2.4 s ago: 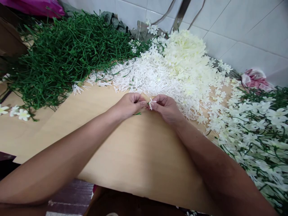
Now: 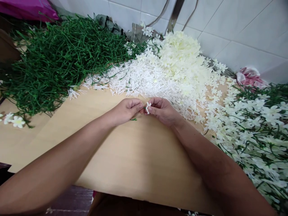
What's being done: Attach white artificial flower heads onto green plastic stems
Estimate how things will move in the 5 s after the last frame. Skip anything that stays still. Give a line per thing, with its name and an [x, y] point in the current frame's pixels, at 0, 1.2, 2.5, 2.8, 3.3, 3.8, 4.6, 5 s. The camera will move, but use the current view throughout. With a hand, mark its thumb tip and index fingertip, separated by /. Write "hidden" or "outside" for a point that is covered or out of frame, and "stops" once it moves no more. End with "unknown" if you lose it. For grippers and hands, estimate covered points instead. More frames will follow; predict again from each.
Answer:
green forked plastic stem: [135, 118] [136, 129] [135, 118] [135, 118] [135, 118] [135, 118] [132, 101] [134, 107]
white artificial flower head: [148, 108] [152, 122] [153, 124] [153, 124] [153, 124] [153, 124] [137, 108] [142, 108]
white artificial flower head: hidden hidden hidden hidden [157, 83] [153, 87] [155, 94] [149, 98]
left hand: [151, 105]/[142, 113] [150, 116]/[147, 117] [155, 81]/[155, 82] [156, 82]/[156, 83] [157, 80]/[157, 78] [156, 85]/[151, 87] [144, 96]/[141, 97] [149, 98]/[142, 98]
right hand: [147, 110]/[149, 108] [157, 94]/[158, 88] [162, 87]/[159, 90] [162, 87]/[159, 90] [159, 84]/[162, 90] [153, 88]/[155, 86] [155, 93]/[157, 91] [149, 96]/[151, 97]

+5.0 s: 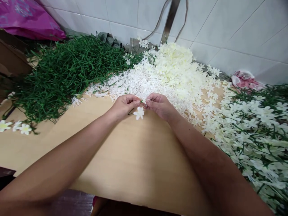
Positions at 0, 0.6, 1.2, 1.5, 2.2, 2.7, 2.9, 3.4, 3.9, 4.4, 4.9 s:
green forked plastic stem: [132, 112] [133, 119] [134, 121] [133, 123] [135, 117] [133, 114] [135, 114] hidden hidden hidden hidden
white artificial flower head: [139, 113] [144, 125] [144, 126] [143, 128] [145, 119] [134, 120] [146, 114] hidden hidden hidden hidden
white artificial flower head: [145, 103] [142, 107] [144, 109] [142, 110] [143, 107] [139, 110] [140, 104] hidden hidden hidden hidden
green forked plastic stem: hidden hidden hidden hidden hidden hidden hidden hidden [114, 81] [131, 76] [135, 90]
left hand: [145, 104]/[140, 103] [143, 107]/[140, 107] [142, 110]/[140, 111] [140, 110]/[139, 112] [145, 107]/[140, 113] [146, 111]/[137, 114] [147, 105]/[137, 111] [144, 104]/[142, 110] [142, 106]/[142, 111] [138, 98]/[139, 98] [133, 93]/[133, 95]
right hand: [145, 102]/[148, 102] [139, 110]/[146, 107] [140, 113]/[146, 110] [139, 114]/[146, 110] [143, 110]/[147, 107] [136, 114]/[143, 111] [136, 108]/[143, 106] [182, 79]/[183, 69] [121, 83]/[119, 79] [135, 71]/[136, 70] [137, 94]/[141, 91]

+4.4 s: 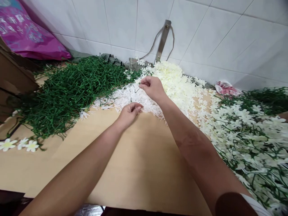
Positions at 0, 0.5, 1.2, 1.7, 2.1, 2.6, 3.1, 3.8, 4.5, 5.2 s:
green forked plastic stem: [135, 90] [139, 102] [146, 118] [146, 133] stops
left hand: [142, 108]/[143, 108] [138, 104]/[137, 105] [153, 111]/[147, 113] [147, 93]/[145, 94] [150, 85]/[150, 86] [153, 88]/[150, 87] [154, 82]/[152, 84] [148, 95]/[146, 95] [148, 96]/[147, 96] [147, 95]/[146, 94]
right hand: [138, 85]/[140, 85] [142, 104]/[145, 102] [164, 91]/[163, 90] [173, 92]/[174, 92] [171, 90]/[171, 90] [168, 90]/[168, 91] [165, 87]/[165, 89] [157, 91]/[154, 93] [155, 91]/[153, 93] [153, 95]/[149, 95]

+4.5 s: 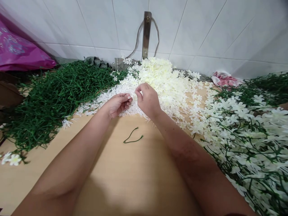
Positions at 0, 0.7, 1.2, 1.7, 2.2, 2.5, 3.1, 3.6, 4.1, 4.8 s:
green forked plastic stem: [130, 139] [130, 139] [130, 139] [130, 139] [130, 139] [134, 132] [121, 118] [121, 117] [120, 118] [120, 127]
white artificial flower head: [130, 97] [131, 97] [132, 96] [133, 96] [138, 92] [134, 98] [128, 107] [127, 110] [125, 113] [127, 120]
left hand: [132, 98]/[130, 98] [131, 97]/[129, 96] [134, 97]/[130, 95] [133, 93]/[131, 96] [133, 118]/[128, 117] [132, 126]/[130, 129] [128, 114]/[124, 113] [127, 112]/[123, 114] [127, 114]/[122, 115] [128, 124]/[122, 122]
right hand: [138, 92]/[135, 94] [137, 96]/[133, 96] [132, 95]/[135, 93] [130, 97]/[135, 95] [134, 90]/[139, 89] [129, 96]/[134, 96] [124, 108]/[130, 105] [123, 110]/[128, 107] [121, 115]/[127, 111] [121, 125]/[129, 119]

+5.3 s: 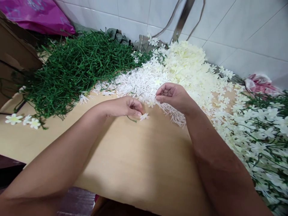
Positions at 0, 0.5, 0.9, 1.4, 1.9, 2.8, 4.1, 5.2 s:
white artificial flower head: [144, 116] [141, 127] stops
left hand: [143, 118]/[143, 116] [142, 102]/[142, 101] [140, 94]/[142, 91] [151, 98]/[150, 99] [149, 94]/[150, 88] [156, 94]/[156, 88] [154, 91]/[149, 88] [158, 92]/[150, 89]
right hand: [152, 100]/[157, 97] [157, 97]/[155, 97] [166, 87]/[163, 87] [170, 94]/[170, 95] [167, 87]/[168, 86] [152, 93]/[156, 93] [152, 90]/[155, 92] [149, 91]/[155, 88]

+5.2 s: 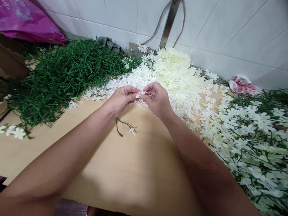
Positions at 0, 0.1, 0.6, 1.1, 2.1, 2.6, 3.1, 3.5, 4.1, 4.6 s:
green forked plastic stem: [119, 121] [119, 121] [126, 126] [128, 125] [131, 112] [129, 115] [129, 116] [130, 114] [130, 117] [132, 117]
white artificial flower head: [132, 131] [132, 131] [132, 131] [138, 124] [139, 112] [139, 117] [140, 118] [140, 114] [141, 118] [146, 122]
white artificial flower head: [140, 95] [141, 94] [151, 93] [146, 98] [135, 103] [134, 108] [135, 110] [135, 106] [134, 111] [142, 108]
left hand: [145, 96]/[139, 94] [145, 96]/[138, 93] [124, 133]/[128, 133] [125, 127]/[125, 132] [136, 104]/[131, 109] [137, 106]/[129, 110] [136, 108]/[129, 112] [138, 105]/[130, 111] [139, 107]/[130, 116] [136, 100]/[133, 113]
right hand: [138, 95]/[143, 92] [136, 96]/[141, 91] [151, 95]/[153, 92] [147, 100]/[149, 96] [135, 104]/[138, 103] [131, 112]/[137, 108] [132, 113]/[138, 111] [132, 109]/[137, 108] [131, 113]/[136, 110] [143, 111]/[148, 106]

